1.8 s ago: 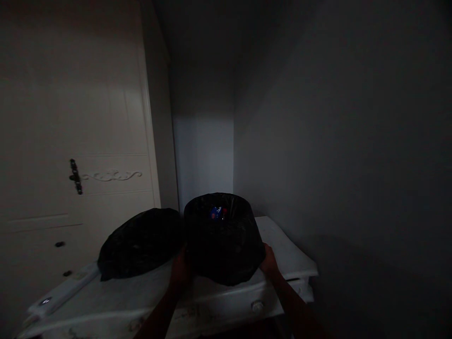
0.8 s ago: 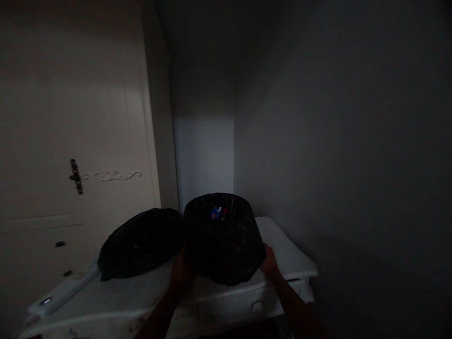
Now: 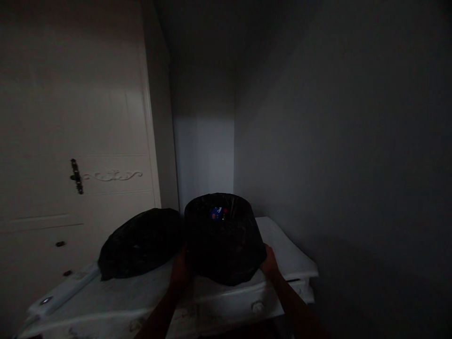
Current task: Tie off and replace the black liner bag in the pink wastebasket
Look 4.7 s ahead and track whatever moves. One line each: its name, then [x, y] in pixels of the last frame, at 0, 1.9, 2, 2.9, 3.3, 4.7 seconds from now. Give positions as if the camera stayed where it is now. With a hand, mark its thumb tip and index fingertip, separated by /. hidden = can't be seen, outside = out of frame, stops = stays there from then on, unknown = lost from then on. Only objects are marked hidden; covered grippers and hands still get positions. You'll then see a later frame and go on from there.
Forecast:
black liner bag with trash: [224, 239] [223, 236] [223, 237] [220, 216] [219, 209] [221, 223]
left hand: [193, 254]/[193, 243] [195, 255]/[190, 239] [190, 247]/[185, 234] unknown
right hand: [254, 253]/[253, 249] [251, 249]/[251, 241] [253, 242]/[258, 225] [244, 202]/[239, 189] [218, 178]/[207, 170] [198, 213]/[199, 207]

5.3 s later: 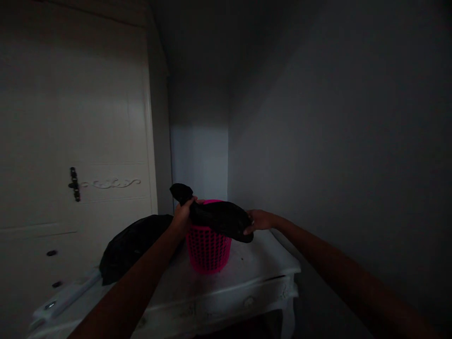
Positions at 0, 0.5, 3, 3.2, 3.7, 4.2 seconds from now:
left hand: [198, 198]/[197, 198] [193, 198]/[193, 201] [211, 193]/[211, 194] [214, 195]/[214, 195] [205, 193]/[207, 197] [206, 194]/[207, 200]
right hand: [242, 231]/[242, 222] [240, 227]/[245, 227] [209, 201]/[211, 200] [210, 204]/[212, 208] [206, 204]/[203, 208] [206, 210]/[203, 207]

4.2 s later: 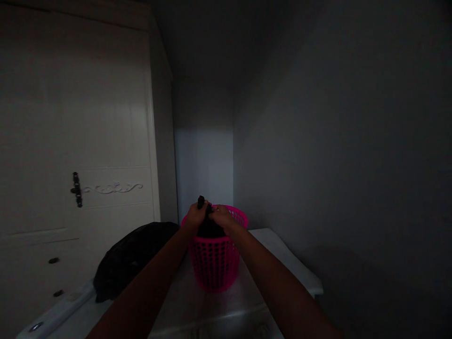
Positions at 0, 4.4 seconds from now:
black liner bag with trash: [211, 230] [267, 267]
left hand: [210, 199]/[210, 205] [212, 282]/[201, 255]
right hand: [209, 217]/[206, 214] [274, 259]/[275, 262]

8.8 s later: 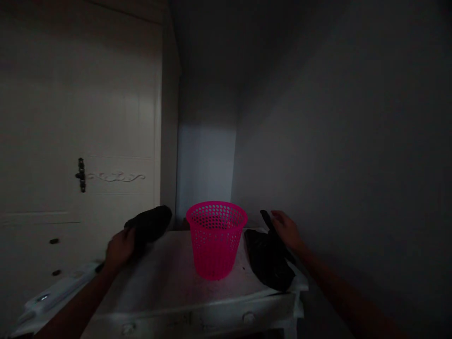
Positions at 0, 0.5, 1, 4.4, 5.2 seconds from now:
empty black liner bag: [146, 229] [157, 227] [203, 194] [211, 236] [210, 235]
right hand: [271, 218]/[269, 214] [178, 224]/[178, 216] [235, 211]/[234, 207] [238, 255]/[233, 240] [244, 263]/[236, 252]

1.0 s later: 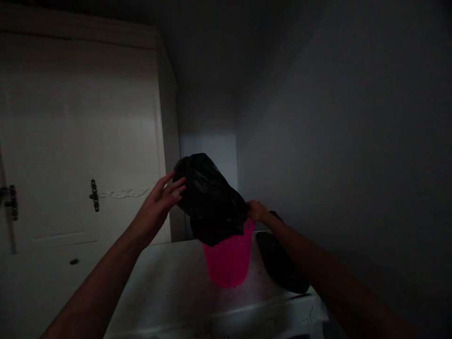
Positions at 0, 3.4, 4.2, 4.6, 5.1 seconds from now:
empty black liner bag: [210, 201] [223, 242] stops
left hand: [179, 190]/[176, 174] [196, 249]/[195, 255] [197, 272]/[197, 276] [197, 274]/[196, 265] [196, 274]/[197, 266]
right hand: [243, 215]/[242, 211] [252, 258]/[245, 244] [258, 266]/[249, 255] stops

